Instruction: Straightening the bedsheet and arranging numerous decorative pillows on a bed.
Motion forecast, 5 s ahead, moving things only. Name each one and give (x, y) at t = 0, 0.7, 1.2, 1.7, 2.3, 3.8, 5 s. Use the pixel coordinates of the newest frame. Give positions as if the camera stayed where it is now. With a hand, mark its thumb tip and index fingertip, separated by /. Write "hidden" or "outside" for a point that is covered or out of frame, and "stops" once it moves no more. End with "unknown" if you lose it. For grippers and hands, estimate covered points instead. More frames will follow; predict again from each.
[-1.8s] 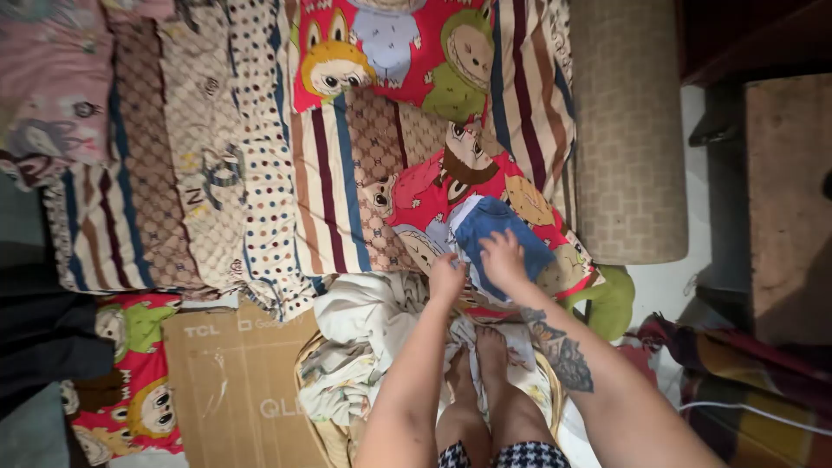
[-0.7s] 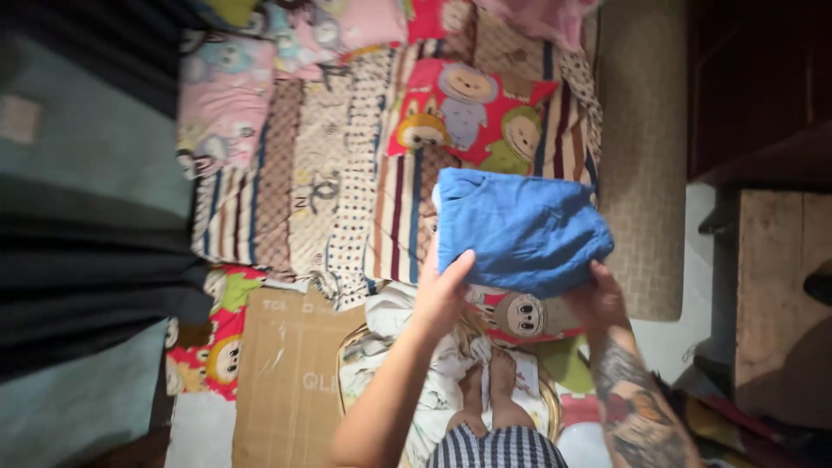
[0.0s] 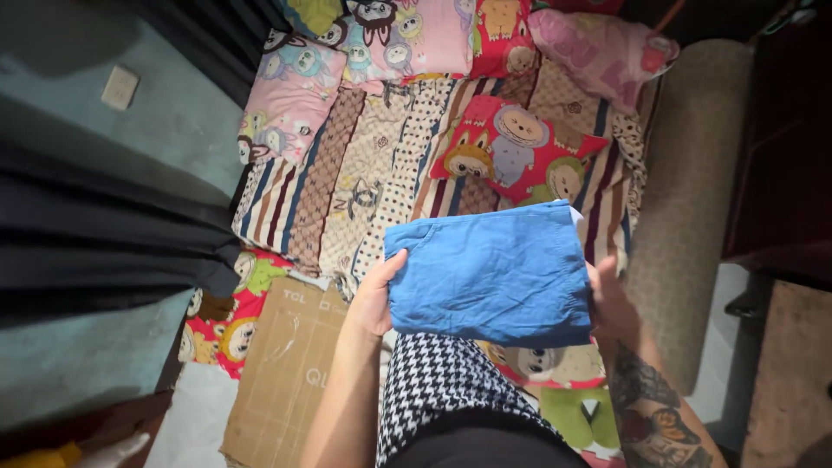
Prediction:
folded blue clothes: (489, 276) outside outside outside outside outside hidden
left hand: (404, 255)/(426, 244) outside outside outside outside outside outside
right hand: (597, 258)/(543, 264) outside outside outside outside outside outside

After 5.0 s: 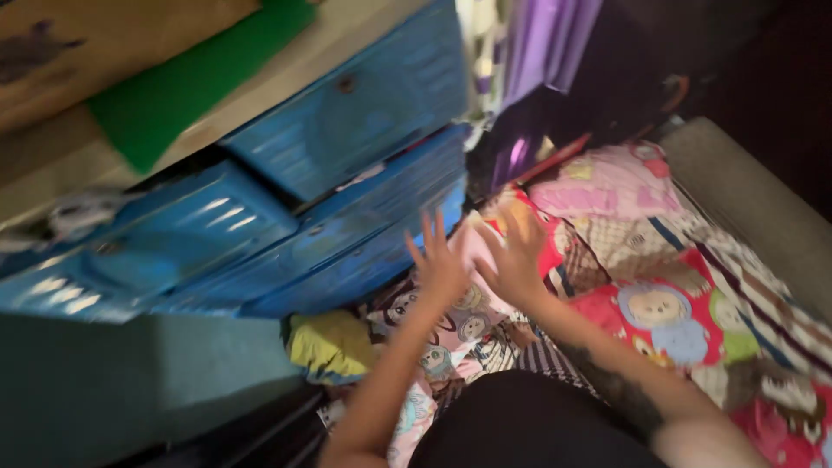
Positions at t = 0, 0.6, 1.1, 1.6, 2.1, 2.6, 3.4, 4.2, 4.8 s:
pink pillow with brown bunny print: (449, 306) (449, 306) (449, 306) (448, 291) (514, 266) (609, 178) (502, 140) stops
left hand: (470, 266)/(464, 220) (567, 266)/(557, 230) (539, 271)/(523, 256) (489, 316)/(477, 307) (504, 247)/(505, 251) (492, 223)/(501, 235) (477, 184)/(457, 203) (483, 185)/(455, 181) (589, 214)/(596, 174)
right hand: (472, 259)/(478, 223) (605, 242)/(615, 222) (555, 245)/(558, 246) (493, 265)/(499, 269) (551, 241)/(542, 226) (692, 133)/(686, 126) (559, 143)/(563, 154) (556, 163)/(565, 157) (629, 225)/(651, 193)

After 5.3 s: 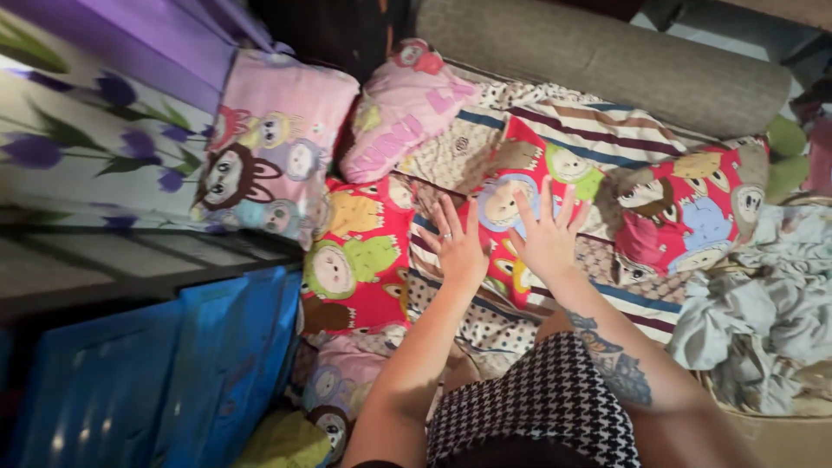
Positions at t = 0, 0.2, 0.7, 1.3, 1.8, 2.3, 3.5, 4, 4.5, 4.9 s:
red pillow with blue monster print: (526, 208) (526, 208) (526, 208) (514, 202) (511, 207) (524, 213) (687, 117) (553, 306) (565, 239) (504, 258)
left hand: (487, 248)/(471, 200) (517, 234)/(498, 193) (531, 233)/(498, 222) (522, 218)/(498, 211) (495, 253)/(490, 261) (591, 237)/(572, 226) (519, 294)/(491, 284) (586, 303)/(572, 277) (534, 339)/(507, 317) (429, 384)/(410, 369)
right hand: (510, 230)/(516, 192) (540, 219)/(542, 180) (598, 187)/(585, 164) (524, 219)/(515, 191) (534, 213)/(529, 192) (606, 178)/(571, 196) outside/(742, 129) (628, 194)/(613, 192) (643, 148)/(613, 161) (568, 142)/(568, 148)

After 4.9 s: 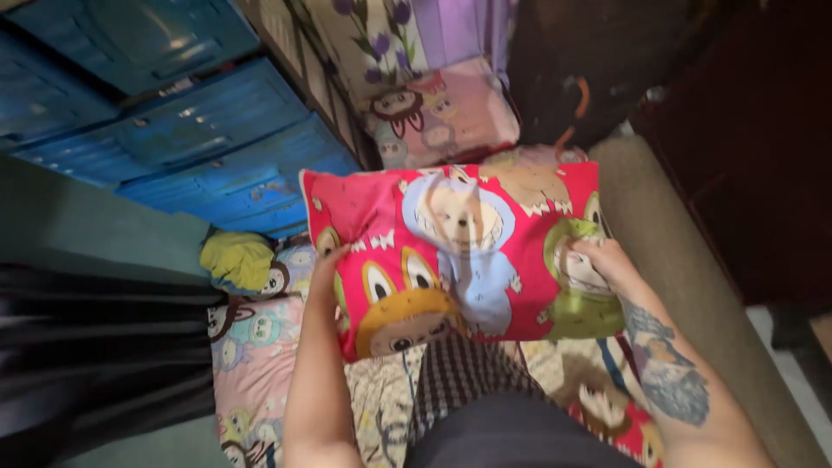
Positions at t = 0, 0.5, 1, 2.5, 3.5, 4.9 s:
red pillow with blue monster print: (462, 257) (451, 143) (435, 85) (437, 114) stops
red pillow with green and orange monsters: (383, 214) (383, 214) (383, 214) (383, 214) (383, 214) (421, 225)
left hand: (346, 245)/(348, 236) (369, 160)/(363, 169) (366, 105)/(359, 110) (485, 136)/(465, 113) (451, 247)/(417, 247) (418, 308)/(418, 315)
right hand: (573, 242)/(571, 250) (529, 116)/(533, 119) (491, 54)/(495, 61) (504, 151)/(496, 121) (473, 238)/(443, 229) (431, 205)/(435, 211)

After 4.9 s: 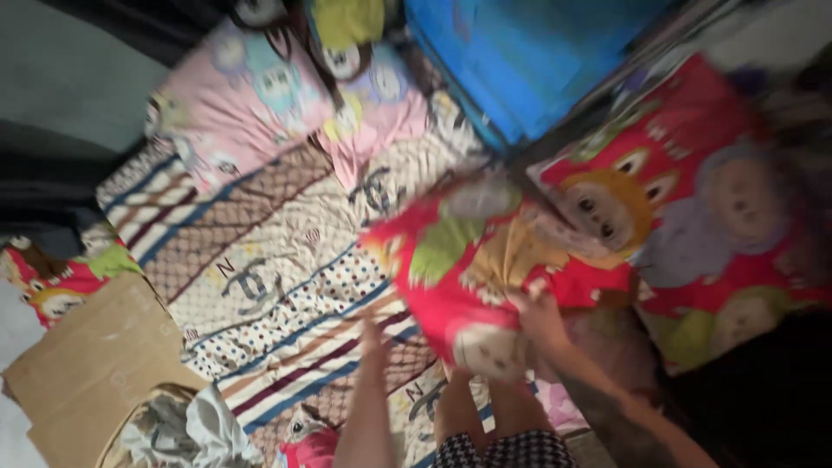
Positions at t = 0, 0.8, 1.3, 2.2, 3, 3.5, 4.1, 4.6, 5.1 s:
red pillow with green and orange monsters: (487, 266) outside outside outside stops
pink pillow with Labubu lettering: (605, 358) (605, 358) (605, 358) (605, 358) (605, 358) (605, 358) (635, 388) outside outside
left hand: (374, 303)/(370, 295) (674, 204)/(646, 185) (792, 251)/(821, 188) (719, 274)/(772, 229) outside/(647, 442) (577, 427)/(588, 394) (554, 400)/(534, 372) (482, 434)/(489, 425) (774, 228)/(767, 202)
right hand: (518, 292)/(513, 292) outside (758, 302)/outside (746, 312)/(812, 290) outside/(658, 465) (576, 419)/(564, 413) (619, 426)/(605, 419) outside outside

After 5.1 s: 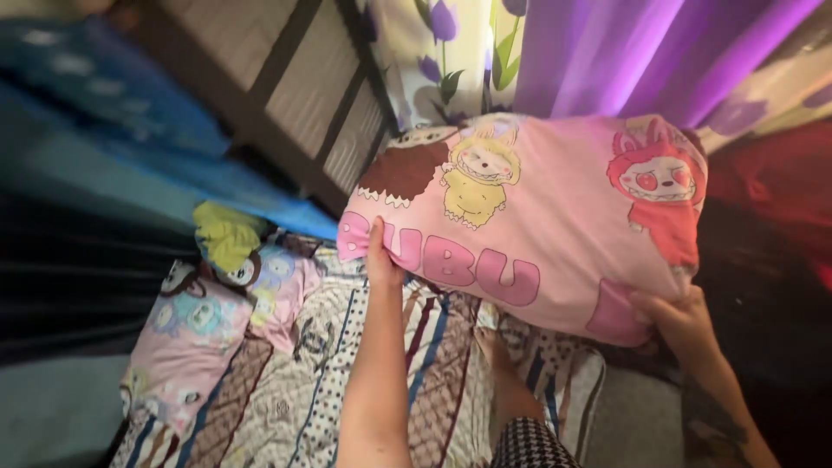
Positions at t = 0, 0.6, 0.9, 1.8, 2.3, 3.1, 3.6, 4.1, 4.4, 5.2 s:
pink pillow with Labubu lettering: (526, 221) (501, 196) (497, 192) (418, 244) stops
pink pillow with teal bunny print: (185, 344) (185, 344) (185, 344) (185, 344) (185, 344) (185, 344) (196, 345) (171, 370) (197, 364) (476, 278)
left hand: (377, 220)/(385, 210) (494, 209)/(474, 173) (479, 210)/(470, 173) (296, 412)/(242, 421) (181, 426)/(135, 433) (160, 411)/(149, 415) (192, 402)/(187, 430) (125, 453)/(136, 450) (116, 431)/(126, 437) (343, 252)/(341, 270)
right hand: (640, 295)/(641, 304) (522, 238)/(544, 198) (513, 232)/(538, 190) (317, 380)/(280, 373) (207, 399)/(171, 393) (187, 339)/(170, 336) (238, 314)/(245, 297) (214, 311)/(226, 312) (276, 299)/(289, 304) (620, 337)/(623, 329)

